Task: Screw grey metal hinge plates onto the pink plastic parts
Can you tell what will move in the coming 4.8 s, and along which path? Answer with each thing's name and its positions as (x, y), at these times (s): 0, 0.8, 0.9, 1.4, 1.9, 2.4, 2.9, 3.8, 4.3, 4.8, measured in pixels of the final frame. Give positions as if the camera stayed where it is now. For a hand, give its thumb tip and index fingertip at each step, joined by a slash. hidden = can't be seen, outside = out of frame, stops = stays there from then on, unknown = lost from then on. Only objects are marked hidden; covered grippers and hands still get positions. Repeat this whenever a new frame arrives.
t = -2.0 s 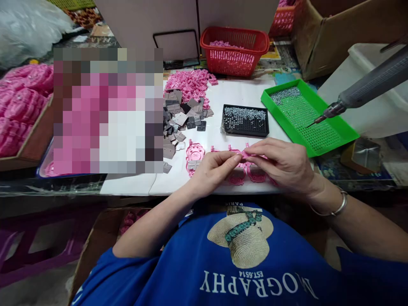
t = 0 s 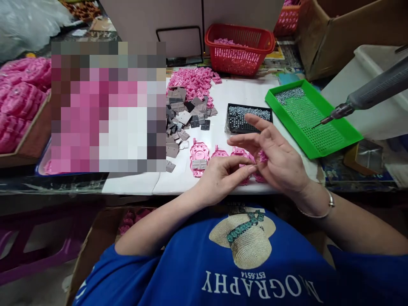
small pink plastic clip: hidden (239, 157) (237, 158) (233, 159) (229, 155) (219, 152) (219, 152) hidden hidden hidden
left hand: (257, 167)/(256, 169) (243, 161)/(237, 170) (240, 160)/(235, 171) (236, 162)/(233, 170) (225, 176)/(222, 162) (225, 179)/(219, 168) (225, 180)/(219, 169) (186, 151)/(204, 136) (205, 161)/(208, 152) (204, 162)/(203, 160)
right hand: (262, 132)/(245, 119) (240, 165)/(231, 153) (240, 162)/(230, 154) (236, 165)/(234, 156) (237, 157)/(234, 152) (222, 155)/(223, 154) (221, 153)/(226, 156) (203, 181)/(204, 165) (211, 159)/(216, 166) (210, 164)/(204, 161)

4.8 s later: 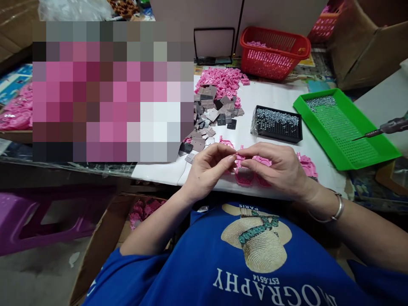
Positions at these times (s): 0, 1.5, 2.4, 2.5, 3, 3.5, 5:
grey electric screwdriver: (391, 127) hidden hidden hidden hidden hidden (350, 49)
small pink plastic clip: (239, 157) (223, 143) stops
left hand: (240, 158)/(236, 156) (232, 171)/(229, 160) (233, 171)/(230, 161) (233, 171)/(230, 160) (231, 169)/(229, 163) (290, 193)/(295, 179) (311, 196)/(309, 180)
right hand: (243, 161)/(236, 157) (229, 143)/(230, 146) (223, 142)/(227, 147) (223, 142)/(228, 147) (270, 130)/(260, 120) unknown

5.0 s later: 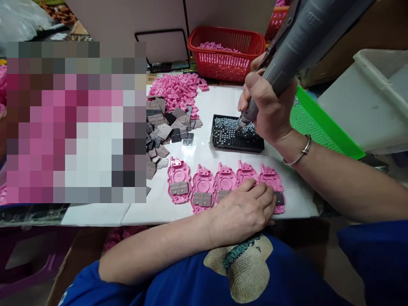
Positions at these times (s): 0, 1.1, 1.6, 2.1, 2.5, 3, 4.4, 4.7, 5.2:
grey electric screwdriver: (296, 47) outside hidden outside (406, 153) (375, 154) outside outside outside
left hand: (276, 220)/(275, 197) (277, 213)/(276, 199) (282, 191)/(276, 177) (285, 199)/(274, 186) (283, 220)/(277, 192) (273, 206)/(277, 192) (263, 175)/(264, 161) (273, 185)/(267, 185) (283, 210)/(274, 189)
right hand: (250, 65)/(241, 61) (375, 147)/(372, 113) unknown

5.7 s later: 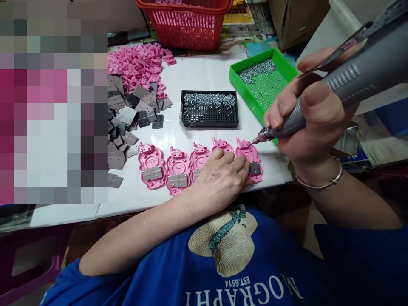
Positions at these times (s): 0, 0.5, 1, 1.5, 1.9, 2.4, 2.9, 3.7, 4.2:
grey electric screwdriver: (344, 83) (347, 85) (337, 105) (339, 95) (341, 95) (333, 96) hidden outside outside
left hand: (252, 178)/(245, 164) (249, 166)/(245, 155) (242, 157)/(242, 150) (250, 171)/(244, 168) (250, 170)/(244, 168) (250, 172)/(241, 168) (250, 172)/(242, 167) (230, 179)/(229, 174) (230, 180)/(229, 175)
right hand: (304, 88)/(305, 68) (327, 78)/(320, 58) unknown

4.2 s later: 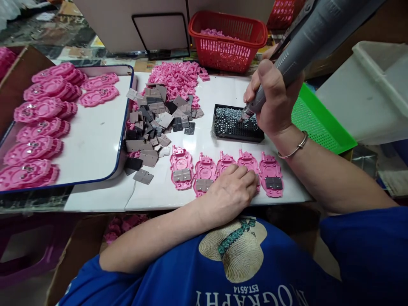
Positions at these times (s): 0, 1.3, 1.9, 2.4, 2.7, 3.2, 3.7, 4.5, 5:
grey electric screwdriver: (305, 44) (315, 111) (318, 55) (309, 54) (327, 50) (386, 32) (394, 41) outside hidden
left hand: (253, 190)/(251, 185) (253, 189)/(256, 178) (254, 189)/(253, 182) (252, 189)/(254, 180) (261, 190)/(254, 181) (251, 126)/(254, 122) (251, 125)/(244, 130) (257, 144)/(255, 147) (258, 158)/(252, 157)
right hand: (260, 62)/(259, 62) (269, 122)/(276, 113) (280, 59)/(292, 49) (271, 56)/(281, 52) (296, 39)/(296, 41) (347, 16)/(336, 23) (344, 39)/(341, 39) unknown

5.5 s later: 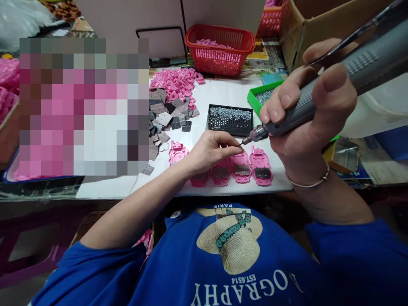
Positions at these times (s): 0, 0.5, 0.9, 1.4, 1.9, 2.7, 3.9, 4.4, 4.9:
grey electric screwdriver: (341, 78) (336, 83) (319, 91) (302, 99) (296, 107) (274, 40) (249, 88) (237, 103) (259, 81)
left hand: (244, 151)/(242, 152) (243, 152)/(242, 154) (243, 160)/(240, 155) (247, 178)/(244, 166) (239, 175)/(241, 167) (224, 177)/(223, 171) (226, 182)/(223, 174) stops
right hand: (332, 62)/(311, 66) (329, 64)/(308, 61) (278, 102)/(286, 86) (266, 109)/(273, 93) (253, 118)/(264, 115) (238, 56)/(247, 51) (223, 87)/(230, 85) (208, 115)/(219, 107) (223, 91)/(232, 78)

